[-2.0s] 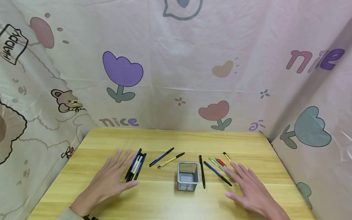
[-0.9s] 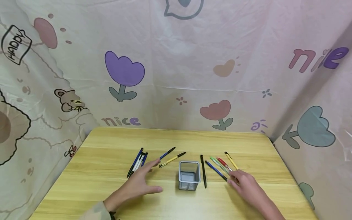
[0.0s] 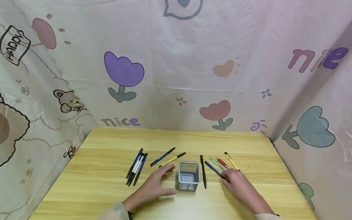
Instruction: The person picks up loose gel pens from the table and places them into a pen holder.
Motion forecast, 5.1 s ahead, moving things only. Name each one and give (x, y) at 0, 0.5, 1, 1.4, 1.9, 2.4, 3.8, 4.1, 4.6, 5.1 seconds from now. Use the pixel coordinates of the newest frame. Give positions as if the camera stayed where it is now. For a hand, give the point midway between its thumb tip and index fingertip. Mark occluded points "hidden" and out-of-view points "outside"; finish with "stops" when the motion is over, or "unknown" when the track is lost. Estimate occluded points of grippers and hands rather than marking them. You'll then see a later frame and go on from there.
blue pen with black grip: (218, 173) (218, 173) (218, 172) (218, 172) (219, 173) (221, 171) (211, 160) (206, 161) (200, 165) (199, 170)
left hand: (171, 179) (178, 178) (180, 177) (181, 176) (182, 179) (181, 181) stops
right hand: (219, 181) (217, 179) (217, 179) (216, 179) (218, 180) (221, 179) (207, 163) (201, 164) (195, 168) (196, 172)

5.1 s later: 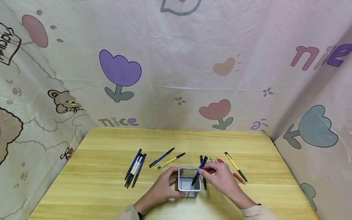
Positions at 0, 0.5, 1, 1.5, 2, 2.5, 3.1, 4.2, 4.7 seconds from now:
blue pen with black grip: (199, 171) (197, 170) (192, 177) stops
black pen: (204, 175) (204, 175) (204, 175) (204, 175) (204, 175) (204, 173) (206, 173) (210, 171) (209, 165)
right hand: (196, 174) (196, 174) (196, 171) (200, 167) (202, 170) (201, 172) (204, 174) (207, 172) (207, 167)

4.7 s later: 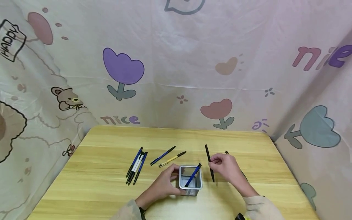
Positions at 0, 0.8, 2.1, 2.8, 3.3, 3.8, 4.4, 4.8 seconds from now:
black pen: (210, 163) (210, 159) (200, 172) (197, 175) stops
light green pen: (216, 160) (216, 160) (216, 160) (216, 160) (216, 160) (216, 160) (216, 160) (222, 165)
right hand: (208, 165) (207, 160) (199, 177) (197, 176) (204, 171) (212, 169) (219, 169) (221, 171)

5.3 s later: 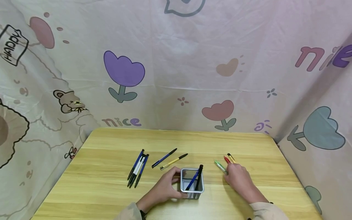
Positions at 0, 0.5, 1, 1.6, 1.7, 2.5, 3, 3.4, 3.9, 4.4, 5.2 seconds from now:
light green pen: (224, 170) (224, 168) (222, 162) (218, 163) (218, 163) (213, 165) (209, 167) (205, 172) (203, 176) (198, 180) (197, 180)
right hand: (225, 178) (224, 175) (222, 167) (217, 169) (215, 169) (208, 169) (204, 171) (203, 175) (201, 181) (200, 181) (214, 173)

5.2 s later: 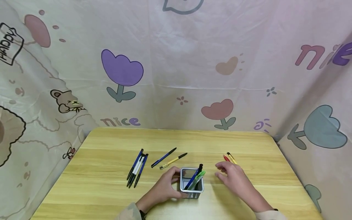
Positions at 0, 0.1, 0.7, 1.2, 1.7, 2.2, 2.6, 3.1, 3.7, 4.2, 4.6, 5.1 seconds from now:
red pen: (227, 159) (227, 159) (227, 159) (227, 159) (230, 164) (231, 165) (229, 170) (223, 167) (217, 162) (211, 165) (207, 169) (205, 176)
right hand: (213, 172) (217, 170) (227, 169) (229, 170) (230, 170) (232, 171) (225, 169) (219, 167) (213, 163) (210, 165) (205, 171) (201, 177)

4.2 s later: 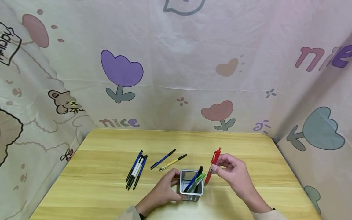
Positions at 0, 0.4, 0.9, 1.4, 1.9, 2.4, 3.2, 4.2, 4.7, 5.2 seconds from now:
red pen: (212, 167) (208, 172) (205, 178) (201, 182) (200, 184) stops
right hand: (210, 166) (206, 173) (202, 179) (200, 183) (202, 183) (216, 174) (233, 164) (235, 170) (234, 168) (229, 164)

